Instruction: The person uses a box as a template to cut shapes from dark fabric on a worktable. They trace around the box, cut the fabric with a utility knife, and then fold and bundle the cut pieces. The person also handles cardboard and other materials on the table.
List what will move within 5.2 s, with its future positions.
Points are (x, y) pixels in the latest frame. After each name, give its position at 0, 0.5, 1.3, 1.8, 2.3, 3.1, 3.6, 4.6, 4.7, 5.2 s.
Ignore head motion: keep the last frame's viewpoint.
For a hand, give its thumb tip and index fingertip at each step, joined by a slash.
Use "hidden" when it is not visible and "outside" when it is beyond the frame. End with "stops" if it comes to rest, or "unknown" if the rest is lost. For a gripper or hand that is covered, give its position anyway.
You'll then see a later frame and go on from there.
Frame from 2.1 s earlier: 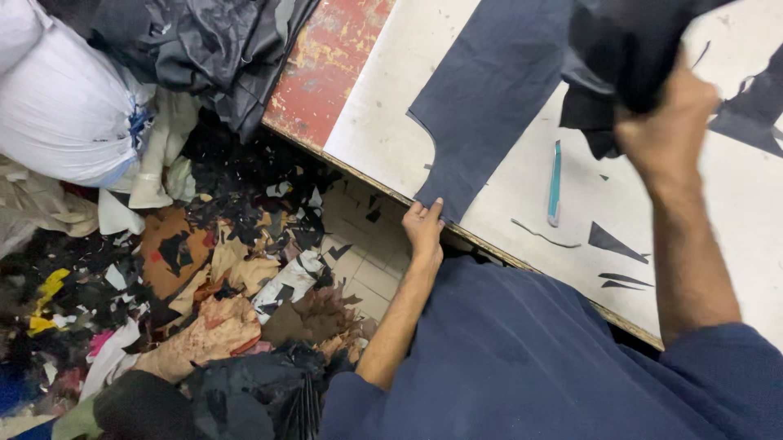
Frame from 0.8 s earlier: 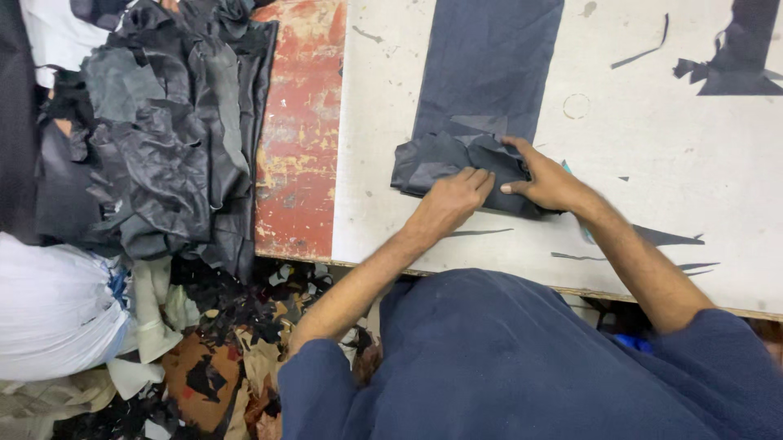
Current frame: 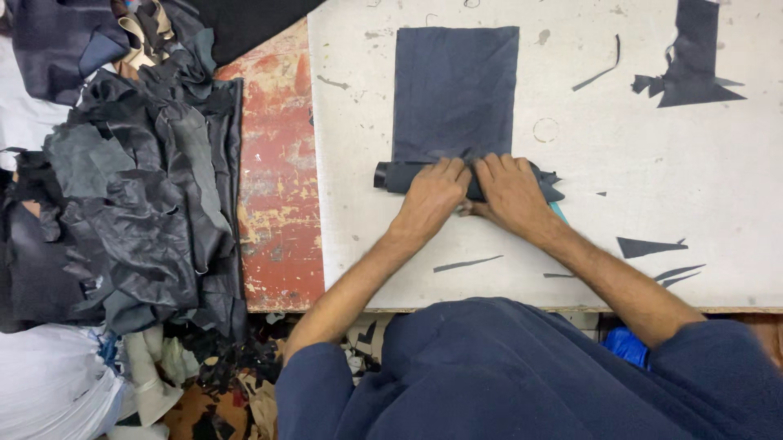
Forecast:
large dark fabric panel: (455, 116) (458, 109) (461, 84) (456, 76) (460, 59) (431, 78) (611, 185) outside outside outside
jagged dark fabric scrap: (691, 61) (691, 61) (691, 61) (691, 61) (691, 61) (691, 61) (691, 61) (691, 61) (691, 61) (668, 52)
small triangular fabric scrap: (644, 247) (644, 247) (644, 247) (644, 247) (644, 247) (644, 247) (644, 247) (644, 247) (644, 247) (615, 233)
left hand: (463, 193)/(465, 163) (448, 178)/(453, 150) (443, 142)/(442, 107) (444, 107)/(435, 67) (457, 82)/(441, 61) (463, 91)/(440, 93) (600, 224)/(577, 131) unknown
right hand: (464, 217)/(478, 165) (453, 214)/(462, 156) (462, 155)/(467, 98) (458, 151)/(473, 75) (461, 103)/(474, 39) (453, 120)/(474, 92) (560, 231)/(605, 183) outside (757, 127)/(771, 82) (632, 76)/(644, 74)

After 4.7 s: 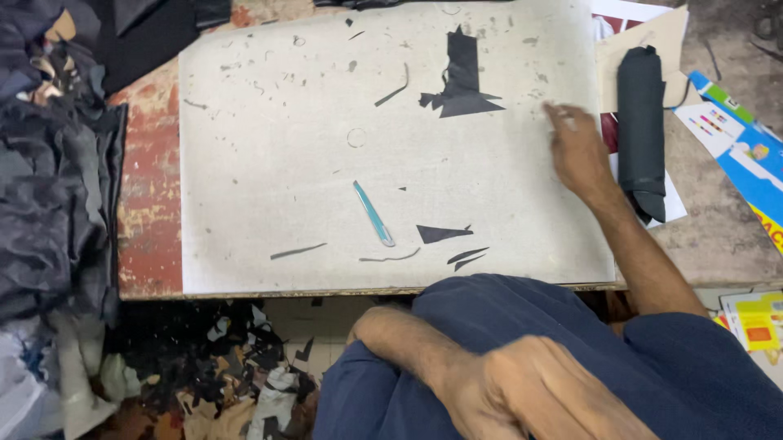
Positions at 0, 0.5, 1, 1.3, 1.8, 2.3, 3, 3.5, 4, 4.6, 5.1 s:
teal utility knife: (374, 214) (374, 214) (374, 214) (374, 197) (463, 186) (478, 193) (445, 193) (489, 224) (469, 210) (332, 163) (321, 156)
small triangular fabric scrap: (439, 233) (452, 231) (417, 334) hidden hidden hidden hidden hidden hidden hidden hidden
long pointed dark fabric offcut: hidden hidden hidden hidden hidden outside (370, 151) (418, 177) (393, 171) (355, 155) (400, 179)
left hand: outside (455, 242)/(445, 228) (414, 341)/(412, 337) (388, 344)/(382, 337) outside outside (407, 205)/(398, 201) (398, 161)/(393, 170) (316, 143)/(306, 144) (307, 149)/(303, 148) (304, 147)/(304, 149)
right hand: (557, 137)/(554, 101) (467, 100)/(476, 98) (426, 251)/(408, 243) (398, 223)/(390, 203) (484, 205)/(483, 189) (499, 212)/(501, 199) (456, 197)/(459, 194) (478, 225)/(480, 235) (473, 217)/(489, 216) (361, 167)/(373, 162) (355, 156)/(363, 157)

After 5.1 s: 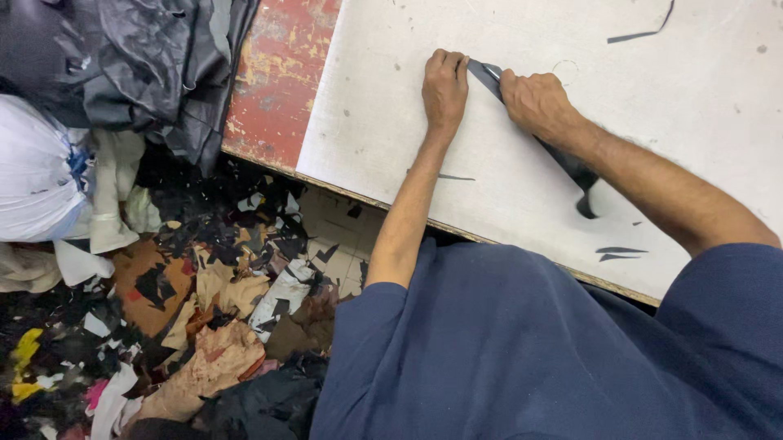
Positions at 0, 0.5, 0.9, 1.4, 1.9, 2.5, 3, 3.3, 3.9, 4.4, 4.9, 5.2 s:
large dark fabric panel: outside outside outside outside outside outside outside outside outside (619, 224) (642, 239) (636, 244)
teal utility knife: (493, 73) (557, 137) (607, 186) (679, 220) (758, 224) stops
long pointed dark fabric offcut: (538, 132) (532, 106) (544, 111) (564, 127) (564, 127) (564, 127) (564, 127) (564, 127) (564, 127) hidden hidden hidden
narrow dark fabric strip: hidden hidden (526, 121) (490, 122) (566, 270) (760, 266) outside outside (729, 192) (613, 202) (638, 237) (627, 241)
left hand: (467, 52)/(464, 54) (458, 46)/(457, 47) (456, 38)/(455, 39) (431, 88)/(433, 85) (573, 212)/(571, 209) (754, 243)/(734, 238) outside outside outside (617, 232)/(617, 207) (630, 238)/(630, 230) (629, 244)/(626, 217)
right hand: (512, 86)/(519, 92) (574, 152)/(581, 153) (621, 203)/(630, 203) (679, 240)/(687, 228) (594, 297)/(579, 311) outside/(768, 288) outside outside (745, 203)/(731, 206) (604, 192)/(616, 188) (643, 250)/(642, 255) (608, 273)/(608, 268)

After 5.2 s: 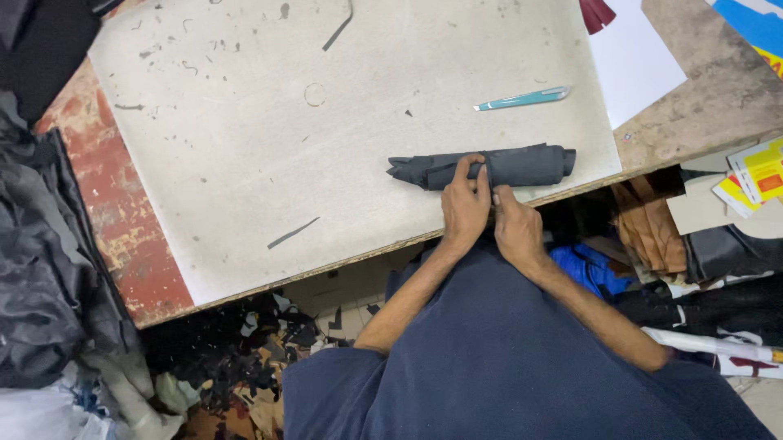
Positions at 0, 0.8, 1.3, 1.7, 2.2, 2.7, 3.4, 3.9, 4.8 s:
large dark fabric panel: (483, 167) (482, 158) (489, 168) (481, 157) (483, 148) (478, 113) (434, 181) (448, 168) (450, 177)
narrow dark fabric strip: (487, 165) (488, 155) (485, 162) (485, 156) (475, 158) (495, 140) (446, 169) (455, 152) (461, 174)
left hand: (485, 169)/(469, 149) (504, 181)/(493, 185) (483, 146)/(475, 130) (473, 170)/(464, 116) (475, 91)/(477, 74) (514, 178)/(513, 166) (467, 140)/(468, 138) (447, 165)/(444, 135) (449, 190)/(441, 166)
right hand: (497, 199)/(496, 194) (497, 174)/(486, 182) (496, 155)/(480, 174) (487, 160)/(485, 179) (487, 169)/(487, 167) (526, 120)/(516, 125) (452, 176)/(447, 172) (457, 164)/(456, 159) (467, 159)/(469, 157)

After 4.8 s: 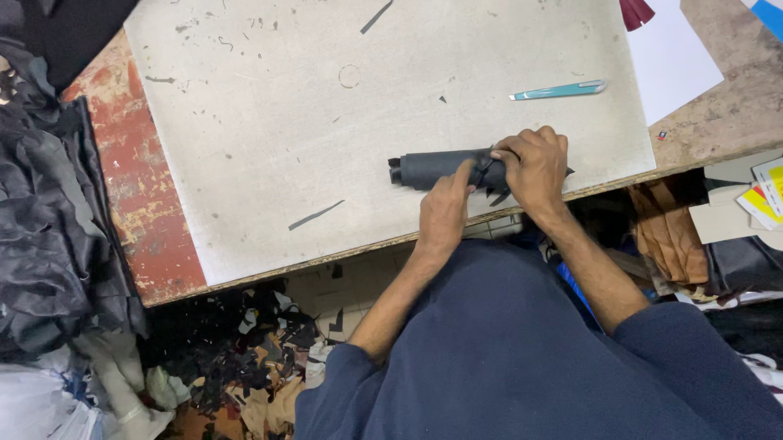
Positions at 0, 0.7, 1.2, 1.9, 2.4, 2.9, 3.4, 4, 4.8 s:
large dark fabric panel: (477, 169) (466, 172) (472, 66) (470, 61) (470, 52) (476, 48) (472, 54) (469, 62) (468, 60)
narrow dark fabric strip: (487, 169) (485, 181) (483, 68) (474, 62) (471, 58) (472, 54) (472, 55) (472, 65) (472, 64)
yellow tailor's chalk: hidden hidden hidden (540, 85) (487, 95) (491, 87) (516, 72) (518, 30) (587, 17)
left hand: (473, 184)/(467, 158) (460, 193)/(474, 144) (475, 103)/(439, 75) (437, 94)/(433, 110) (439, 93)/(429, 107) (442, 91)/(431, 106) (442, 92)/(429, 107) (439, 94)/(430, 110) (436, 96)/(428, 111)
right hand: (493, 154)/(496, 152) (605, 122)/(615, 90) outside (536, 88)/(526, 68) (468, 101)/(462, 86) (471, 91)/(462, 75) (495, 75)/(488, 60) (495, 42)/(490, 21) (571, 33)/(567, 15)

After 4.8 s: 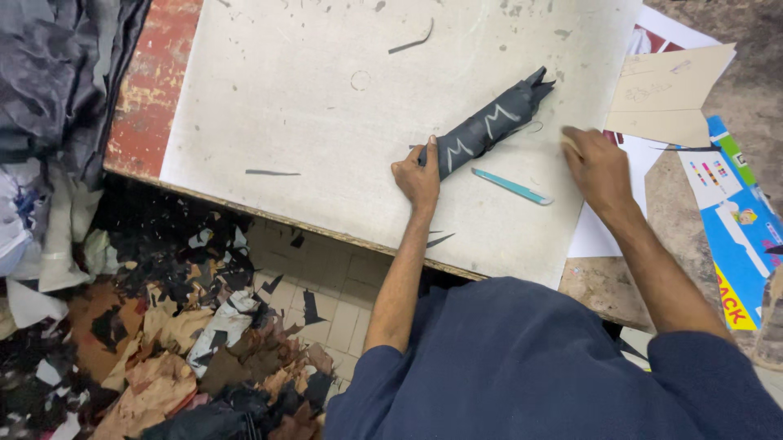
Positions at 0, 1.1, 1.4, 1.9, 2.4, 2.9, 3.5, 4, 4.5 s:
large dark fabric panel: (483, 127) (516, 335) (453, 413) outside outside hidden hidden hidden hidden
teal utility knife: (511, 186) (511, 186) (511, 186) (511, 186) (511, 186) (511, 186) (502, 185) (610, 211) (600, 219)
yellow tailor's chalk: (569, 142) (696, 229) stops
blue printed cardboard template: (734, 220) (734, 220) (734, 220) (734, 220) (734, 220) (734, 220) (734, 220) (734, 220) (757, 205)
left hand: (435, 139)/(427, 149) (486, 324)/(486, 315) (450, 383)/(458, 383) (433, 405)/(443, 408) (437, 397)/(449, 402) (483, 254)/(496, 246) (469, 188)/(454, 141) (436, 59)/(408, 15) (473, 228)/(455, 192)
right hand: (566, 151)/(570, 134) (507, 354)/(516, 344) (496, 425)/(489, 414) outside outside (451, 379)/(455, 378) (513, 215)/(524, 187) (609, 241)/(627, 227) (689, 284)/(744, 274)

